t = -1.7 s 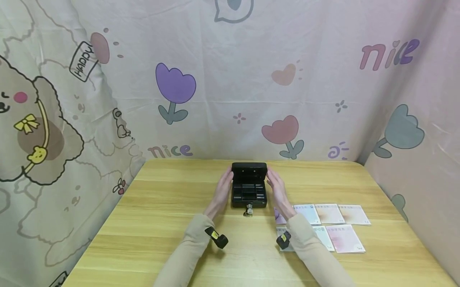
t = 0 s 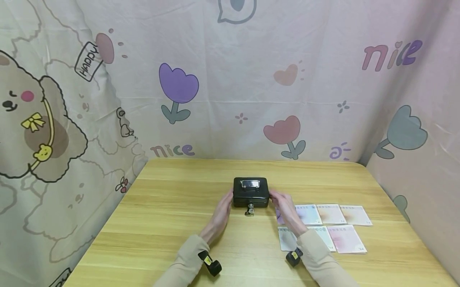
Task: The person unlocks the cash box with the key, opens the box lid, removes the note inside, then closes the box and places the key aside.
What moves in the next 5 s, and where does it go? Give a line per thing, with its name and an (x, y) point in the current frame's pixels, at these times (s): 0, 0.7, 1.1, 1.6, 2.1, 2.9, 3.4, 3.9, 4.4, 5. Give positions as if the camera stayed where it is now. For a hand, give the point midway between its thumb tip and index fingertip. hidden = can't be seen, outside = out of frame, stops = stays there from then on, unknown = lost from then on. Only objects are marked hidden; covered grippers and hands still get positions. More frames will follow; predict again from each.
left hand: (227, 192) (228, 193) (228, 190) (231, 185) stops
right hand: (266, 193) (266, 194) (269, 197) (259, 206) (253, 210) (250, 213) (247, 213) stops

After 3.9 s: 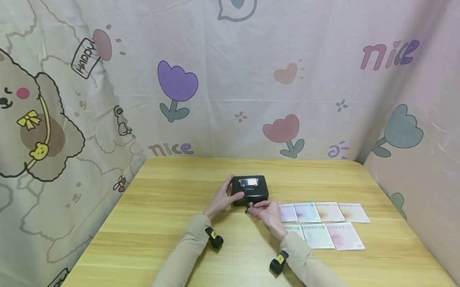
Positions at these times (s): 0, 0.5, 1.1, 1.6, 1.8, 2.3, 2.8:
small silver keys on a ring: (249, 209) (249, 209) (249, 209) (251, 208) (251, 207) (252, 209) (256, 220)
right hand: (246, 211) (246, 212) (245, 213) (247, 214) (248, 214) (249, 216) (256, 225)

